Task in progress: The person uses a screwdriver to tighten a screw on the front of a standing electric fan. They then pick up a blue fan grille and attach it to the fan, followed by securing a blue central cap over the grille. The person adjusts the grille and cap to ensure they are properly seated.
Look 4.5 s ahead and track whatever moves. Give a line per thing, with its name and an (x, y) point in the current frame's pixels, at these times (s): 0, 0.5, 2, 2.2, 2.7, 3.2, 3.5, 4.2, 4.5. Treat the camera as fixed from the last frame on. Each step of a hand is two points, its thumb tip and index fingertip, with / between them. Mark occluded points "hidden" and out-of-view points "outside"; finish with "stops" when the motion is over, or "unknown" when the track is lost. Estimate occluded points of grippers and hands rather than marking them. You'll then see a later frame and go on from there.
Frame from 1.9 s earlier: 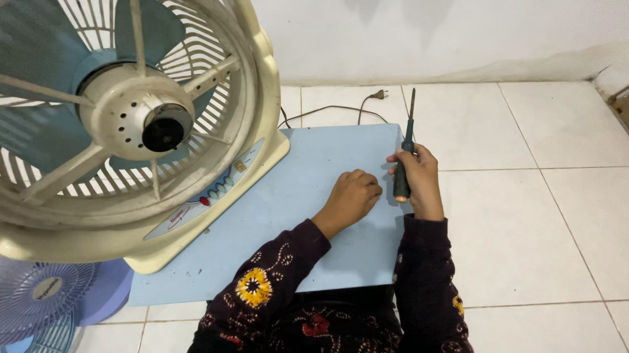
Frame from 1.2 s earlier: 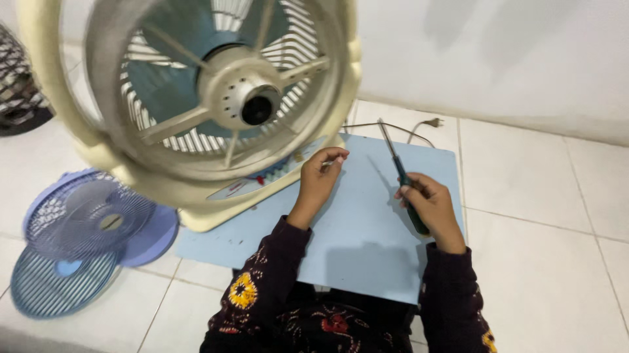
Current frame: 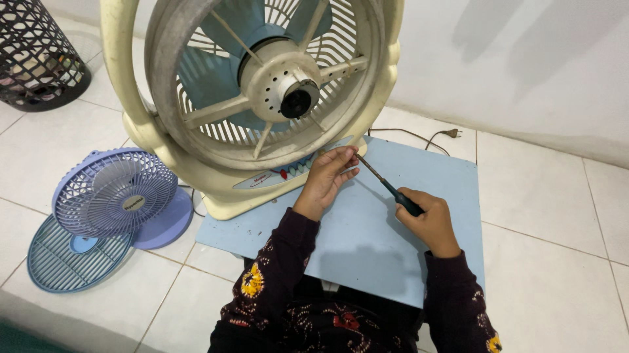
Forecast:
dark green screwdriver: (396, 193) (398, 191) (381, 179) (372, 173) (364, 169) (364, 169) (362, 165) (355, 185) (363, 186)
small metal screw: (355, 153) (354, 154) (335, 131) (319, 122) (308, 118) stops
left hand: (349, 151)/(357, 152) (350, 150)/(355, 155) (314, 156)/(310, 145) (303, 146)/(298, 138) (305, 128)/(306, 122) (309, 125)/(315, 124) (305, 121)/(308, 122) (303, 120)/(314, 121) (303, 123)/(317, 121)
right hand: (399, 207)/(400, 192) (402, 200)/(404, 187) (382, 193)/(384, 177) (373, 187)/(374, 169) (364, 182)/(367, 163) (365, 181)/(366, 163) (366, 179)/(367, 160) (350, 193)/(352, 176) (366, 173)/(349, 184)

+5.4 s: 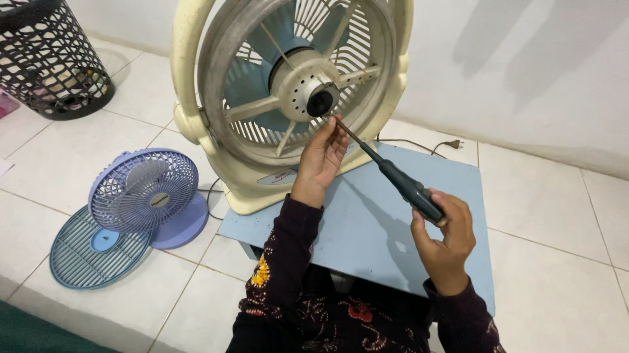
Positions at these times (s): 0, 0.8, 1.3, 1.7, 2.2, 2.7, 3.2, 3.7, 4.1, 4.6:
left hand: (331, 120)/(338, 119) (332, 122)/(339, 120) (333, 121)/(340, 120) (336, 122)/(344, 119) (334, 122)/(341, 122) (336, 122)/(345, 121) (340, 124)/(348, 124) (342, 124)/(352, 121) (342, 124)/(354, 120) (344, 127)/(349, 124)
right hand: (416, 210)/(435, 193) (427, 198)/(427, 185) (430, 209)/(449, 189) (443, 197)/(441, 207) (419, 218)/(436, 196) (429, 206)/(441, 205) (419, 222)/(446, 186) (429, 206)/(444, 186) (449, 194)/(441, 184) (423, 216)/(448, 181)

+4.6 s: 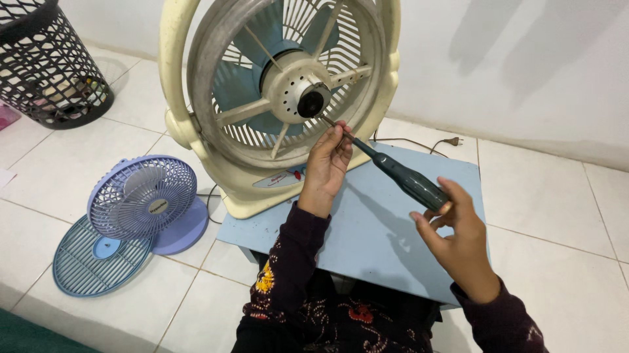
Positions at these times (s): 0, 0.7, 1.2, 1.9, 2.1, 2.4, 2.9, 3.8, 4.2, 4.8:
dark green screwdriver: (387, 165) (388, 165) (387, 167) (389, 167) (390, 165) (386, 166) (383, 165) (365, 182) (375, 178) (385, 164)
left hand: (337, 129)/(342, 125) (337, 132)/(347, 125) (341, 133)/(346, 129) (337, 132)/(349, 126) (341, 135)/(349, 126) (339, 134)/(346, 130) (334, 131)/(343, 127) (250, 162)/(167, 174) (213, 118)/(156, 107) (216, 119)/(157, 109)
right hand: (417, 217)/(440, 182) (441, 192)/(426, 214) (408, 219)/(432, 181) (424, 202)/(428, 194) (445, 190)/(423, 206) (443, 181)/(407, 207) (417, 201)/(429, 183) (407, 213)/(414, 203) (422, 206)/(417, 201) (425, 198)/(429, 197)

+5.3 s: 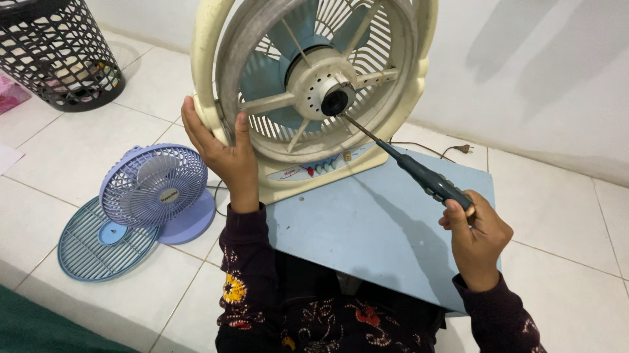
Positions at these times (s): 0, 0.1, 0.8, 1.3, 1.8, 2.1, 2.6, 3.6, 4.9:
dark green screwdriver: (409, 165) (407, 165) (397, 174) (404, 169) (399, 173) (393, 173) (394, 168) (397, 164) (464, 211)
large cream electric fan: (321, 86) (322, 86) (324, 86) (323, 85) (326, 86) (324, 85) (322, 82) (327, 84) (334, 90)
left hand: (244, 111)/(188, 99) (244, 112)/(189, 99) (249, 114)/(194, 101) (248, 113)/(192, 100) (252, 117)/(197, 101) (235, 116)/(192, 99) (233, 115)/(190, 100) (236, 120)/(195, 101) (277, 124)/(264, 104)
right hand: (448, 198)/(451, 196) (443, 199)/(451, 199) (409, 217)/(434, 197) (456, 186)/(429, 210) (421, 211)/(441, 194) (406, 212)/(428, 202) (434, 190)/(413, 215) (408, 186)/(418, 187) (461, 232)/(479, 222)

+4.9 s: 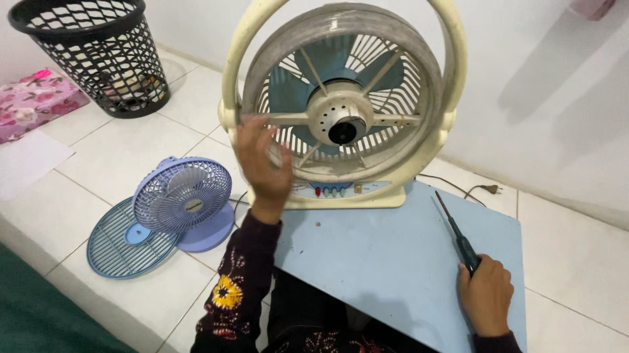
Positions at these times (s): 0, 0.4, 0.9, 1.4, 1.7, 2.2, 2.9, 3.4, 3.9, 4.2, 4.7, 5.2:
dark green screwdriver: (464, 245) (462, 245) (459, 250) hidden hidden hidden (449, 232) stops
round blue fan grille: (137, 234) (137, 234) (137, 234) (137, 234) (137, 234) (137, 234) (137, 234) (126, 224) (13, 206) (45, 180) (216, 229) (344, 267)
small round blue cap: (138, 232) (138, 232) (138, 232) (138, 232) (138, 232) (138, 232) (138, 232) (129, 222) (24, 203) (55, 176) (225, 222) (345, 261)
left hand: (284, 140)/(272, 122) (341, 160)/(303, 108) (341, 146)/(303, 108) (322, 152)/(305, 109) (320, 152)/(303, 109) (319, 147)/(303, 99) (138, 250)/(131, 263) (143, 246)/(142, 246) (78, 239)/(72, 238) (33, 245)/(37, 236) (141, 240)/(158, 233) (286, 234)/(297, 238)
right hand: (460, 266)/(479, 258) (459, 265)/(478, 256) (452, 266)/(478, 250) (385, 146)/(389, 120) (392, 129)/(381, 116) (390, 141)/(387, 124) (277, 195)/(268, 185) (277, 200)/(269, 189) (281, 196)/(274, 186) (291, 195)/(283, 186) (315, 224)/(311, 212) (352, 269)/(349, 255)

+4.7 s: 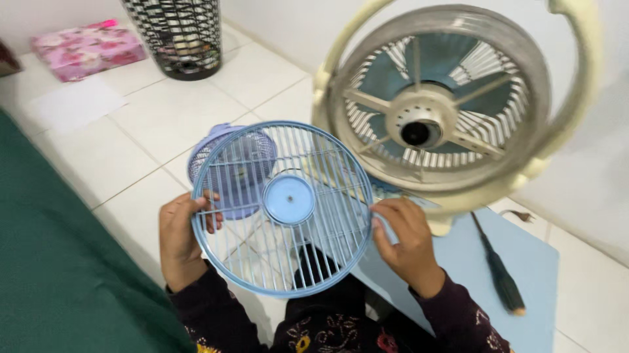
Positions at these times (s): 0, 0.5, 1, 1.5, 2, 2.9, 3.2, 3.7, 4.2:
round blue fan grille: (285, 206) (391, 268) (377, 254) (355, 237) (381, 246) (410, 150) (418, 128) stops
small round blue cap: (289, 200) (395, 263) (477, 257) (462, 269) (461, 267) stops
left hand: (199, 201)/(214, 198) (332, 224)/(341, 230) (317, 212)/(325, 215) (292, 203)/(302, 204) (305, 193)/(315, 201) (336, 141)/(324, 124) (340, 127)/(327, 111) (341, 122)/(328, 107) (342, 119)/(330, 108)
right hand: (377, 220)/(377, 207) (397, 271)/(396, 257) (478, 262)/(477, 257) (463, 270)/(466, 270) (443, 278)/(451, 263) (468, 198)/(500, 185) (475, 179)/(515, 161) (464, 172)/(511, 151) (416, 160)/(414, 129)

